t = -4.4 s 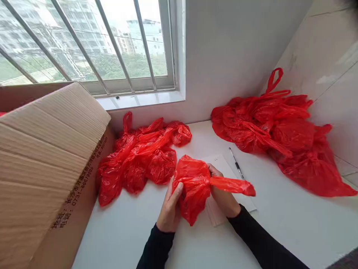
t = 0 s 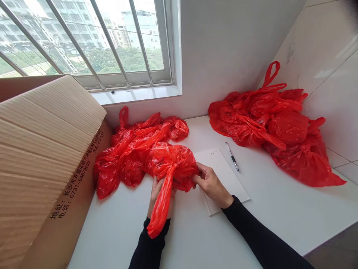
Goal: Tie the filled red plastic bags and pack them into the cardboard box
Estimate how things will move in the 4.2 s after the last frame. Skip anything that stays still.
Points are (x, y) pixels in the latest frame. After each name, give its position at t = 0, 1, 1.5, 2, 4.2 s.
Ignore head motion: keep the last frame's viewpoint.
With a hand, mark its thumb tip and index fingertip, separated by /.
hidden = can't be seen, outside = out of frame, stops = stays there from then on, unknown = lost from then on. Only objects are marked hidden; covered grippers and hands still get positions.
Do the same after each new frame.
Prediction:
small knotted red plastic bag: (175, 166) (176, 182) (192, 160) (179, 151) (179, 151)
left hand: (165, 176)/(166, 166) (169, 179)/(170, 175) (163, 174)/(167, 162) (163, 175)/(166, 165) (166, 174)/(180, 169)
right hand: (189, 175)/(186, 174) (189, 175)/(185, 177) (205, 157)/(199, 152) (191, 151)/(193, 143) (239, 92)/(235, 97)

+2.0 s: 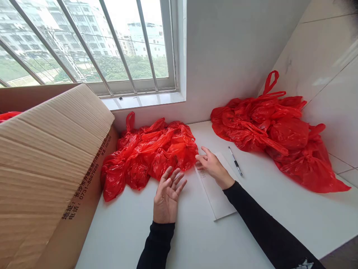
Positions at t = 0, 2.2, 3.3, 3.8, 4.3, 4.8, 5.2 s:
knotted red plastic bag: hidden (218, 133) (183, 245) (184, 230) (184, 231) (189, 237) (188, 240)
left hand: (169, 177)/(171, 168) (172, 176)/(185, 172) (173, 239)/(177, 231) (169, 235)/(174, 217) (175, 230)/(177, 226) (187, 234)/(188, 223) (175, 224)/(190, 222)
right hand: (196, 154)/(197, 146) (244, 100)/(240, 104) (192, 226)/(186, 217) (196, 214)/(195, 207) (195, 212)/(193, 205) (197, 206)/(193, 206) (193, 212)/(191, 212)

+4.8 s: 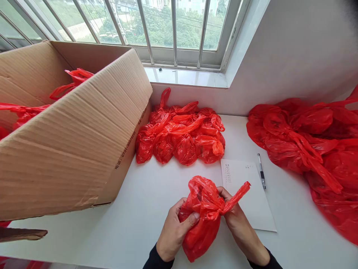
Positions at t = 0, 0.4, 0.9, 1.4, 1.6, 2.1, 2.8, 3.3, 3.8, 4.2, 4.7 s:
knotted red plastic bag: (200, 217) (200, 219) (200, 214) (208, 215) (205, 211) (204, 209) (201, 198) (204, 197) (204, 198) (204, 206) (204, 202)
left hand: (200, 215)/(200, 205) (191, 203)/(203, 206) (200, 212)/(197, 194) (204, 208)/(201, 193) (203, 204)/(200, 190) (190, 198)/(194, 187) (198, 207)/(188, 182) (192, 199)/(199, 191) (204, 212)/(204, 199) (206, 212)/(203, 198) (188, 194)/(198, 189)
right hand: (214, 198)/(209, 195) (210, 202)/(206, 200) (211, 202)/(200, 195) (215, 196)/(208, 192) (217, 201)/(207, 194) (213, 198)/(205, 188) (217, 200)/(206, 191) (214, 205)/(209, 189) (215, 204)/(207, 194) (219, 197)/(203, 197) (218, 203)/(217, 215)

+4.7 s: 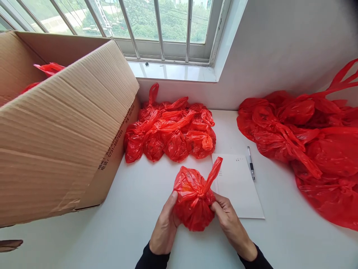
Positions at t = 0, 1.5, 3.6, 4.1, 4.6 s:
knotted red plastic bag: (194, 199) (180, 213) hidden (137, 190) (137, 190)
knotted red plastic bag: (298, 112) (298, 112) (297, 95) (224, 151) (198, 170)
left hand: (177, 192)/(188, 186) (181, 200)/(182, 188) unknown
right hand: (207, 198)/(206, 210) (204, 199)/(198, 197) (302, 84)/(304, 87) (225, 157)/(224, 152) (207, 161)/(203, 155)

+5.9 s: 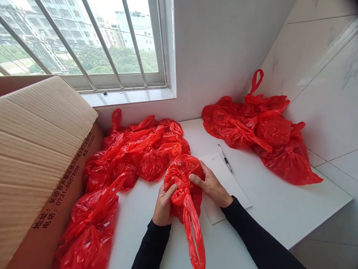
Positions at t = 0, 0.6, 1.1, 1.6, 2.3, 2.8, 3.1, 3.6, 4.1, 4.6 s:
knotted red plastic bag: (184, 186) (185, 187) (187, 187) (190, 194) (188, 187) (181, 185) (182, 180) (180, 193) (185, 201) (181, 204)
left hand: (178, 181)/(179, 177) (178, 179)/(179, 175) (180, 180)/(179, 171) (189, 186)/(188, 178) (186, 186)/(182, 172) (174, 180)/(175, 172) (184, 187)/(175, 168) (176, 183)/(172, 175) (182, 185)/(181, 174) (175, 184)/(176, 177)
right hand: (190, 174)/(186, 164) (193, 171)/(189, 165) (196, 167)/(189, 163) (194, 173)/(194, 165) (198, 166)/(193, 158) (193, 171)/(186, 166) (197, 167)/(190, 162) (195, 173)/(187, 168) (193, 179)/(191, 169) (191, 178)/(186, 170)

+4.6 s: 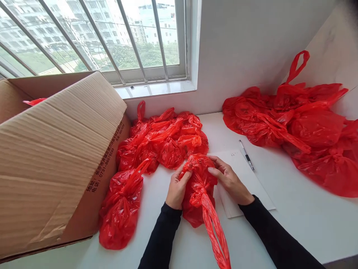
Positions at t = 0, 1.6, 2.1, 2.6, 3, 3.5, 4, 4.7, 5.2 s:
knotted red plastic bag: (198, 189) (151, 190) stops
knotted red plastic bag: (246, 110) (246, 110) (248, 104) (253, 103) (201, 164) (195, 174) (203, 180) (203, 182) (207, 191)
right hand: (209, 167)/(203, 159) (209, 160)/(203, 156) (247, 110)/(251, 102) (268, 92)/(266, 94) (220, 155)/(210, 153) (215, 158)/(206, 150) (210, 165)/(205, 155) (212, 164)/(208, 162) (208, 167)/(204, 164)

